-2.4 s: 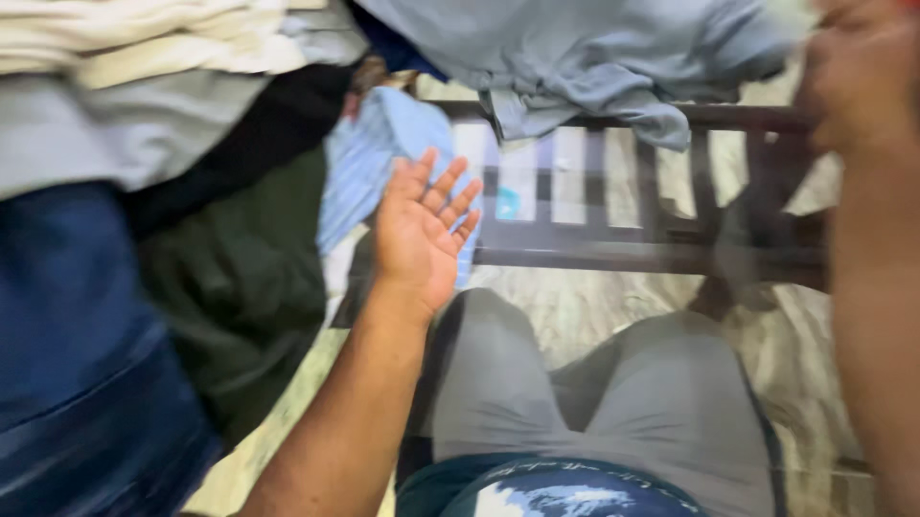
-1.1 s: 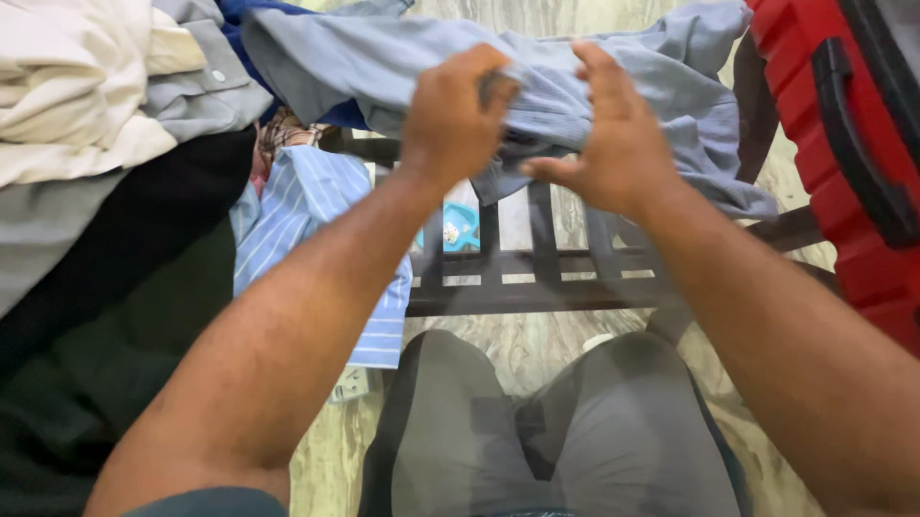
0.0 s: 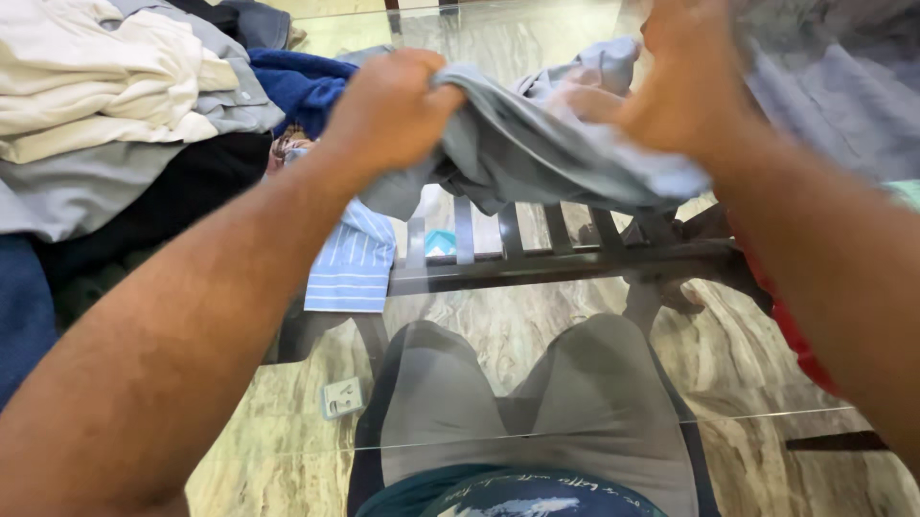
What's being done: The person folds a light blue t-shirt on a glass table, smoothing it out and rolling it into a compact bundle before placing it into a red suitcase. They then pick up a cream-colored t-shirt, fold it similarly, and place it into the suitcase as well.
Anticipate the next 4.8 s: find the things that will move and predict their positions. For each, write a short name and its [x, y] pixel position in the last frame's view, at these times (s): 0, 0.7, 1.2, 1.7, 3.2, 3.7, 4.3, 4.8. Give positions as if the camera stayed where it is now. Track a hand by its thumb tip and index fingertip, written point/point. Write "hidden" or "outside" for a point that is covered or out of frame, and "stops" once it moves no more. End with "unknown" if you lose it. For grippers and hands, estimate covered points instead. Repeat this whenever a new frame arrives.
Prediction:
light blue t-shirt: [532, 136] [547, 225] [535, 280] [565, 10] [498, 261] [500, 256] [518, 257] [501, 267]
left hand: [458, 86]/[441, 80] [387, 401]/[393, 344] [359, 395]/[385, 376] unknown
right hand: [541, 125]/outside [763, 293]/[712, 279] [740, 339]/[706, 319] [685, 45]/[669, 16] [513, 180]/[537, 139] [523, 184]/[550, 145] [456, 240]/[454, 193] [455, 240]/[452, 191]

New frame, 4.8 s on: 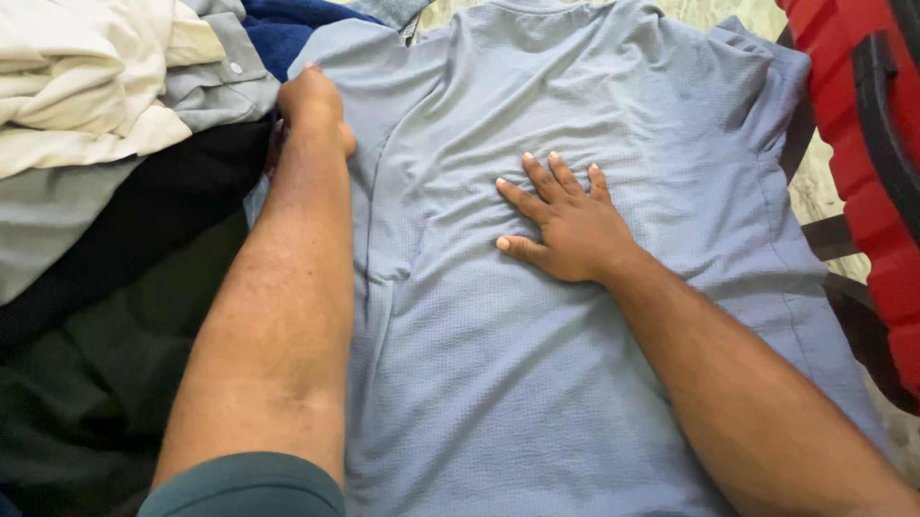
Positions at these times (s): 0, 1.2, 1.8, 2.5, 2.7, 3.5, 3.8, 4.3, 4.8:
light blue t-shirt: [553, 287] [587, 282] [583, 273] [566, 268] [580, 272] [573, 269] [560, 275] [561, 270] [573, 259]
left hand: [309, 64]/[312, 82] [506, 193]/[481, 121] [510, 114]/[475, 68] [473, 122]/[420, 83] [514, 132]/[463, 86] [515, 91]/[519, 94] [550, 120]/[536, 113] [527, 121]/[507, 92] [573, 167]/[555, 100]
right hand: [500, 247]/[501, 182] [561, 179]/[575, 137] [583, 179]/[618, 134] [610, 165]/[651, 138] [701, 122]/[735, 120] [576, 172]/[590, 161] [542, 235]/[549, 217] [552, 208]/[593, 153] [583, 186]/[615, 172]

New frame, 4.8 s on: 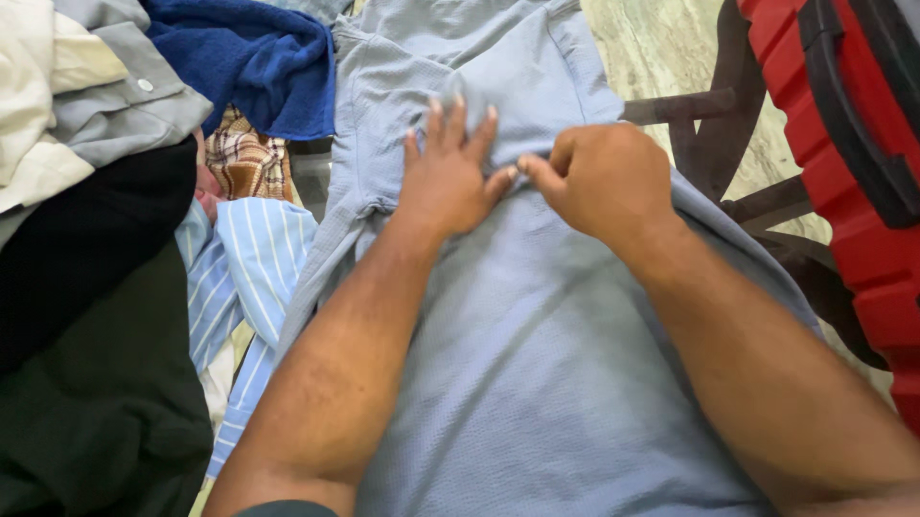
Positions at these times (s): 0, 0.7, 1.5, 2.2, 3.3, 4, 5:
light blue t-shirt: [525, 258] [518, 259] [513, 258] [504, 250] [479, 257] [520, 256] [513, 260]
left hand: [514, 166]/[487, 99] [508, 159]/[494, 107] [503, 154]/[488, 97] [425, 176]/[405, 147] [324, 443]/[294, 434] [580, 498]/[567, 421] [574, 460]/[568, 361]
right hand: [523, 185]/[556, 166] [510, 167]/[529, 113] [510, 157]/[536, 99] [500, 179]/[516, 121] [374, 131]/[390, 123] [486, 82]/[492, 75] [471, 164]/[496, 105]

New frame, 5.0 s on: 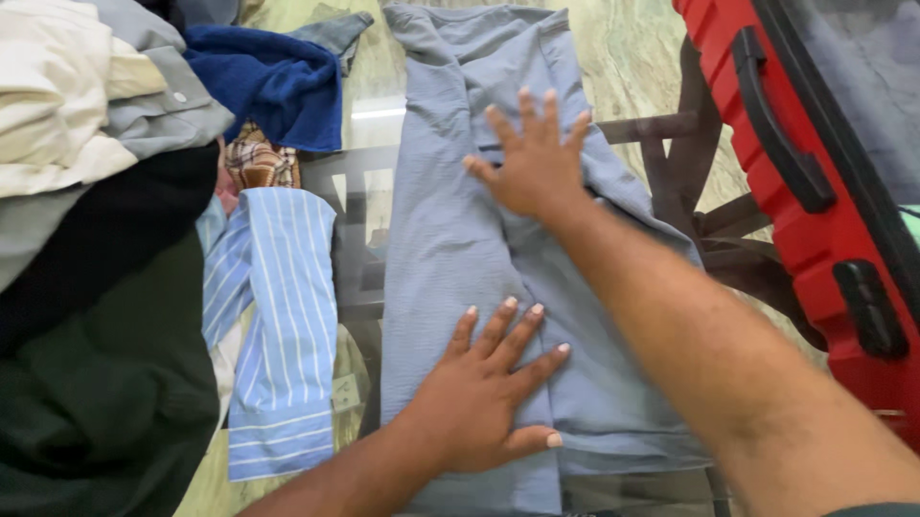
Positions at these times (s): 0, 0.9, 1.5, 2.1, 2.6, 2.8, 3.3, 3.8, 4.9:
light blue t-shirt: [510, 251] [523, 241] [497, 249] [473, 251] [461, 286] [470, 274] [477, 270] [473, 205] [482, 201]
left hand: [564, 434]/[560, 343] [685, 378]/[717, 371] [527, 427]/[525, 418] [431, 441]/[422, 430] [409, 492]/[377, 405] [391, 444]/[372, 383] [503, 232]/[492, 213] [507, 236]/[502, 224] [507, 239]/[503, 227]
right hand: [473, 165]/[498, 111] [586, 150]/[599, 166] [564, 74]/[561, 72] [408, 174]/[411, 142] [420, 243]/[427, 183] [421, 243]/[427, 184] [487, 179]/[481, 162] [450, 38]/[469, 16] outside

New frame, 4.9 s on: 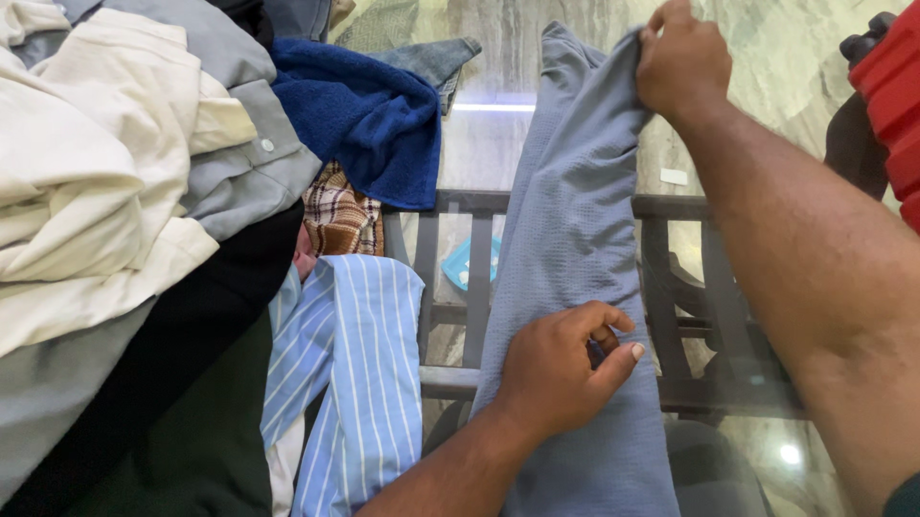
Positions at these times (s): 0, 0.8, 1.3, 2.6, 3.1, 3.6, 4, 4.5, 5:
light blue t-shirt: [575, 273] [564, 276] [575, 359] [632, 325] [634, 340] [638, 362] [648, 356] [650, 359] [656, 379]
left hand: [637, 352]/[626, 331] [621, 324]/[610, 318] [566, 285]/[551, 284] [523, 349]/[537, 299] [541, 414]/[617, 375] [571, 493]/[640, 495] [598, 415]/[598, 398] [610, 388]/[585, 305] [615, 419]/[609, 360]
right hand: [641, 38]/[652, 38] [524, 182]/[532, 135] [517, 329]/[516, 248] [735, 316]/[723, 267] [744, 408]/[679, 319] [747, 511]/[660, 459] [725, 412]/[704, 399] [713, 391]/[717, 352] [696, 428]/[736, 341]

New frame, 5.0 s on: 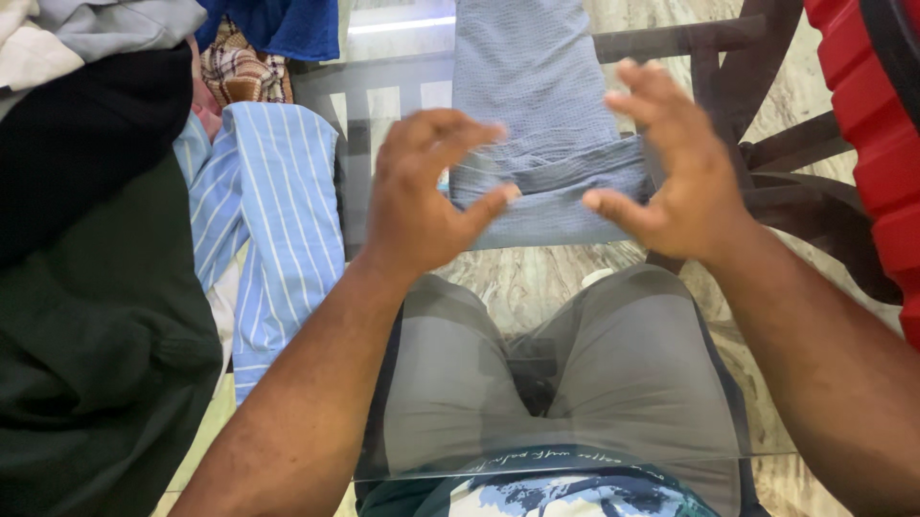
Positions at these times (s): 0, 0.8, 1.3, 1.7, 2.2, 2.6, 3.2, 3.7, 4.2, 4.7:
light blue t-shirt: [539, 151] [534, 151] [548, 159] [541, 141] [541, 113] [535, 137] [538, 137] [539, 130] [537, 107] [526, 108]
left hand: [508, 200]/[495, 134] [474, 232]/[492, 182] [488, 196]/[492, 187] [498, 164]/[451, 85] [529, 197]/[526, 138] [494, 212]/[510, 155] [499, 165]/[495, 140] [490, 182]/[489, 122] [476, 127]/[432, 47] [502, 209]/[517, 102]
right hand: [582, 206]/[608, 106] [627, 230]/[587, 165] [644, 168]/[618, 164] [610, 130]/[641, 78] [530, 167]/[520, 117] [552, 225]/[527, 132] [597, 213]/[559, 139] [585, 177]/[565, 126] [606, 111]/[603, 76] [562, 173]/[559, 76]

